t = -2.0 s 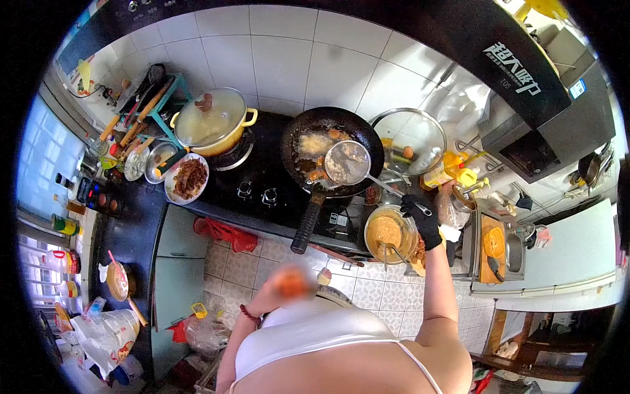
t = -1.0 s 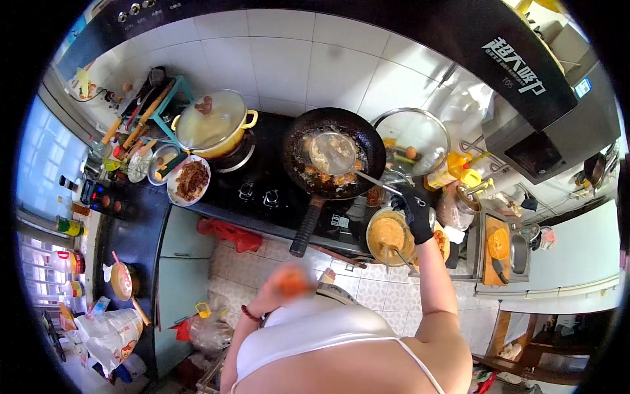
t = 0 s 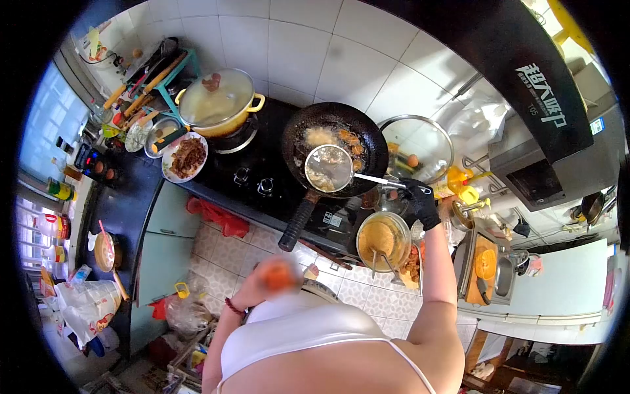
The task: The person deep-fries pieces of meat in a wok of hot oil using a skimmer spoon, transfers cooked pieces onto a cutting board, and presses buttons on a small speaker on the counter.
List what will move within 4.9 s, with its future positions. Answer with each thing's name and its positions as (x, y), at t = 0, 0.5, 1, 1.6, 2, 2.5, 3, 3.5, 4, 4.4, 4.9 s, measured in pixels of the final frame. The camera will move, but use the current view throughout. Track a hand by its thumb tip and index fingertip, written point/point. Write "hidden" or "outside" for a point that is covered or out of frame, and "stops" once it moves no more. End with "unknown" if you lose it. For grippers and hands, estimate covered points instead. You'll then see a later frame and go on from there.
metal mesh skimmer: (330, 168) (354, 142) (350, 147) (324, 157) (308, 155) (333, 157) (338, 130) (324, 131) (317, 133) (314, 137) (329, 152)
right hand: (404, 190)/(401, 181) (423, 185)/(419, 178) (411, 194)/(405, 191) (361, 204)/(365, 196) (367, 203)/(364, 201) (377, 215)/(375, 211) (368, 165)/(371, 162) (348, 176)/(350, 168) (356, 182)/(357, 173) (378, 187)/(375, 182) (378, 184)/(378, 179)

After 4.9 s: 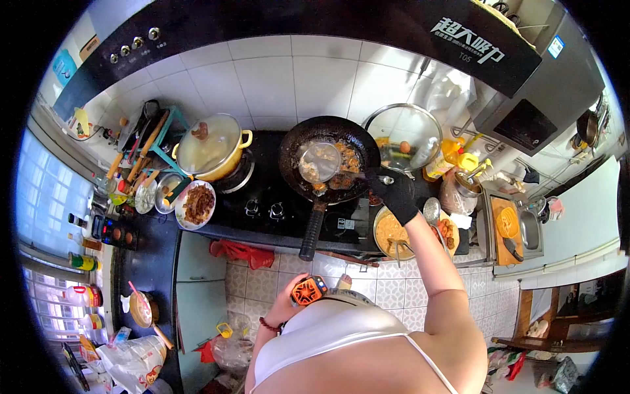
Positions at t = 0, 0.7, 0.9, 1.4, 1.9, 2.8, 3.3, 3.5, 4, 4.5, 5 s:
metal mesh skimmer: (320, 162) (307, 151) (305, 150) (323, 153) (308, 150) (300, 153) (361, 140) (360, 149) (331, 164) (312, 170) (336, 164)
right hand: (371, 176)/(371, 172) (355, 166)/(356, 163) (355, 171)/(354, 166) (379, 179)/(374, 175) (353, 165)/(353, 162) (360, 175)/(358, 172) (404, 181)/(401, 180) (400, 185)/(399, 183) (382, 192)/(381, 183) (368, 187)/(367, 182) (384, 205)/(382, 203)

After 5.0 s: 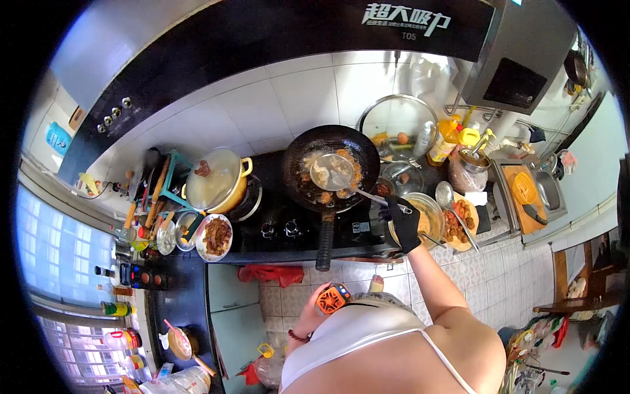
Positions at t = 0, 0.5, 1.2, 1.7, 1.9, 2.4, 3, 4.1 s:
metal mesh skimmer: (333, 172) (344, 166) (339, 151) (329, 171) (328, 160) (327, 162) (341, 153) (345, 163)
left hand: (343, 313)/(332, 285) (344, 312)/(334, 282) (347, 310)/(338, 281) (348, 309)/(340, 279) (347, 309)/(339, 280) (340, 298)/(341, 283) (344, 309)/(332, 281) (341, 309)/(333, 285)
right hand: (388, 202)/(387, 201) (399, 182)/(397, 186) (393, 170)/(390, 169) (390, 181)/(387, 183) (392, 174)/(388, 177) (388, 167)/(386, 168) (394, 167)/(392, 167) (406, 175)/(403, 175)

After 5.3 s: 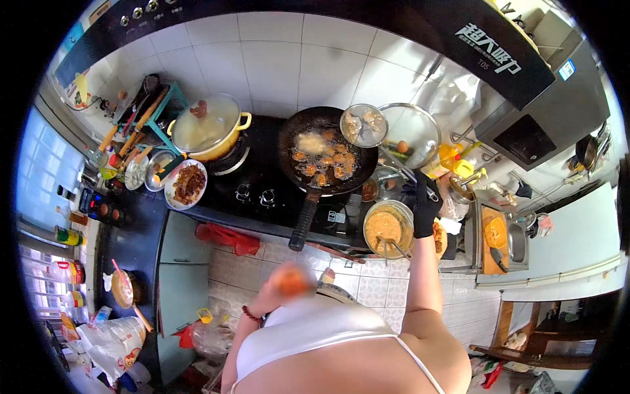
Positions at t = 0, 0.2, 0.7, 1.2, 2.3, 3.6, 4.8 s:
metal mesh skimmer: (364, 126) (364, 131) (363, 126) (351, 146) (333, 167) (347, 153) (330, 153)
small orange and black handheld fan: (292, 283) (293, 284) (296, 287) (298, 288) (326, 283) (312, 284) (307, 281)
left hand: (302, 298)/(297, 266) (302, 298)/(298, 268) (305, 301)/(301, 270) (304, 303)/(300, 274) (332, 295)/(324, 273) (320, 297)/(311, 269) (319, 295)/(309, 266)
right hand: (420, 180)/(418, 174) (420, 184)/(417, 178) (410, 183)/(410, 177) (412, 185)/(411, 179) (408, 157)/(401, 157) (421, 165)/(415, 159) (405, 166)/(398, 163)

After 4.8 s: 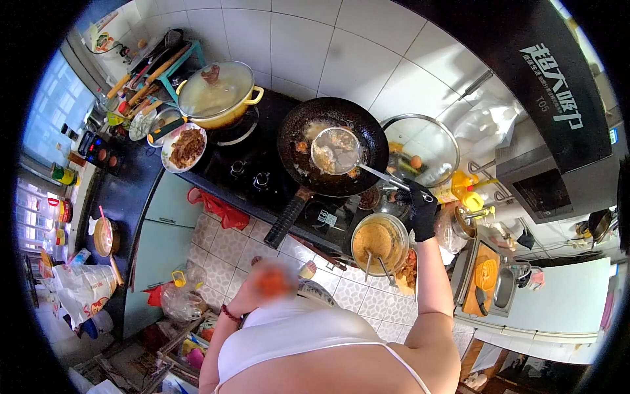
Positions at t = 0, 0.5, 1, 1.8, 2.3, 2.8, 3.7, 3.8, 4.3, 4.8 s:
metal mesh skimmer: (336, 152) (320, 162) (330, 159) (342, 157) (346, 157) (344, 155) (466, 250) (498, 271) (524, 308) (515, 297)
small orange and black handheld fan: (274, 283) (269, 283) (263, 276) (245, 270) (243, 269) (247, 273) (396, 353) (409, 358) (431, 355) (458, 338)
left hand: (283, 300)/(280, 267) (278, 302)/(277, 268) (271, 300)/(277, 264) (245, 289)/(253, 258) (243, 288)/(250, 254) (247, 290)/(254, 260) (391, 365)/(400, 346) (405, 369)/(412, 351) (429, 365)/(433, 350) (459, 347)/(458, 332)
right hand: (412, 186)/(406, 181) (393, 195)/(391, 191) (389, 221)/(385, 216) (370, 235)/(371, 227) (375, 234)/(375, 228) (369, 231)/(372, 226) (472, 293)/(468, 287) (494, 315)/(491, 309) (513, 327)/(514, 325) (504, 310)/(503, 308)

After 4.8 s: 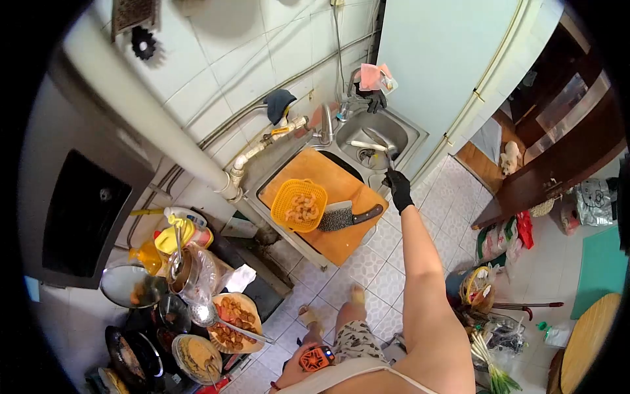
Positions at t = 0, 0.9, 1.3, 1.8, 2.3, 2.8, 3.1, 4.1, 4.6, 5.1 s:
metal mesh skimmer: (377, 139) (395, 130) (394, 130) (394, 131) (396, 133) (398, 135) (406, 127) (388, 126) (320, 158) (199, 329)
small orange and black handheld fan: (316, 359) (396, 279) (403, 273) (391, 289) (400, 275) (405, 274) (407, 276) (388, 294) (348, 370) outside
left hand: (326, 370)/(317, 343) (407, 289)/(386, 268) (416, 280)/(394, 262) (400, 293)/(384, 279) (413, 282)/(393, 266) (419, 281)/(398, 262) (423, 274)/(402, 256) (402, 302)/(381, 283) (361, 374)/(340, 358) outside
right hand: (389, 170)/(386, 167) (421, 158)/(420, 154) (420, 155)/(418, 152) (418, 157)/(418, 156) (420, 155)/(418, 154) (419, 159)/(417, 159) (424, 151)/(421, 151) (420, 162)/(412, 162) (376, 232)/(379, 244) (273, 341)/(268, 351)

